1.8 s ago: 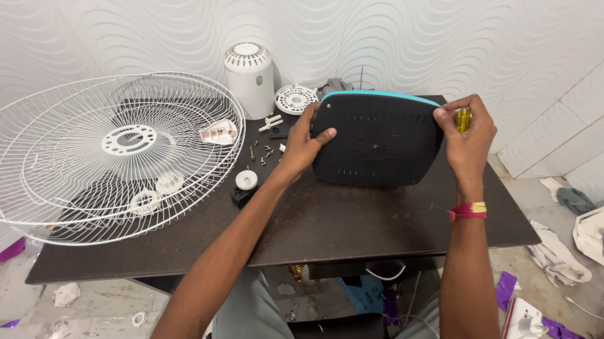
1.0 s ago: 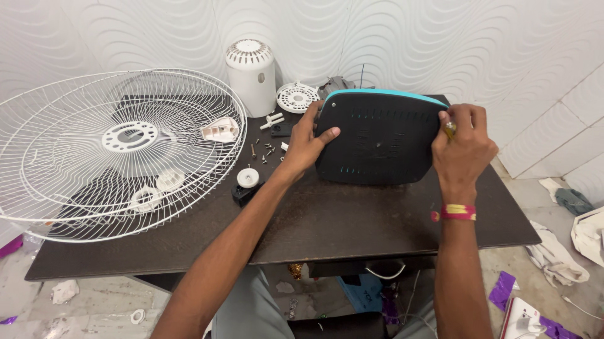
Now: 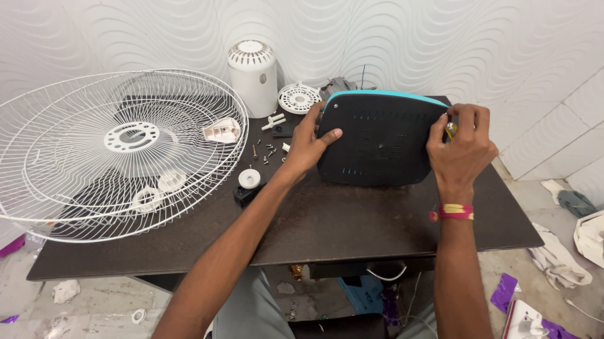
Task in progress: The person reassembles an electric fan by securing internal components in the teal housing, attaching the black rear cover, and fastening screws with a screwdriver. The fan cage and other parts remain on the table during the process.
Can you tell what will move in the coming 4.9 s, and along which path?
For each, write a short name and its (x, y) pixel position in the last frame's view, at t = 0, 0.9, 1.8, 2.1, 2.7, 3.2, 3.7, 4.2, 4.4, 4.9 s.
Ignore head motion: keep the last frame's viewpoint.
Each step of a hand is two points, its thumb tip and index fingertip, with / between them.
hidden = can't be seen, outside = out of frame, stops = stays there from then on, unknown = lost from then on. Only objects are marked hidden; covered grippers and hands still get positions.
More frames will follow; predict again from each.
black and teal fan base: (382, 138) (383, 139) (375, 138) (365, 138) stops
yellow-handled screwdriver: (451, 130) (463, 160) (446, 156) (448, 162) (458, 171) (449, 152) (448, 154) (441, 153) (443, 150) (439, 156)
left hand: (341, 132)/(333, 106) (352, 145)/(328, 109) (350, 127)/(345, 87) (404, 119)/(398, 84) (414, 119)/(394, 100) (415, 118)/(394, 100) stops
right hand: (447, 118)/(451, 117) (508, 139)/(459, 153) (420, 154)/(431, 149) (431, 156)/(430, 148) (452, 167)/(455, 156) (442, 145)/(450, 140) (441, 149)/(449, 142) (438, 153)/(435, 141) (437, 147)/(438, 138) (440, 138)/(444, 150)

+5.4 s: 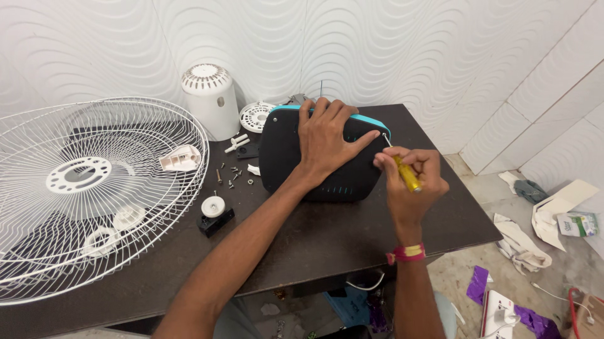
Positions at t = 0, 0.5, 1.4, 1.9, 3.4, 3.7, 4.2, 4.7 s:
yellow-handled screwdriver: (403, 166) (412, 155) (400, 163) (402, 155) (404, 156) (406, 158) (400, 158) (392, 155)
right hand: (385, 147)/(403, 153) (419, 156)/(424, 156) (385, 148)/(406, 176) (406, 158)/(411, 140) (400, 152)/(416, 151) (411, 167)/(421, 141) (391, 159)/(407, 153) (394, 161)/(395, 142)

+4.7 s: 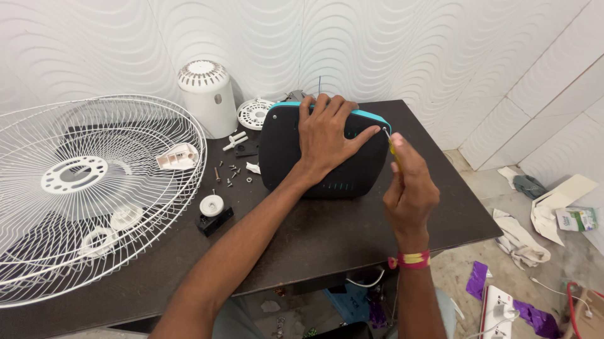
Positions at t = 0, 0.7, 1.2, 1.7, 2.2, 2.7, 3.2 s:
right hand: (396, 157)/(398, 137) (399, 143)/(413, 142) (392, 151)/(399, 149) (401, 151)/(404, 146) stops

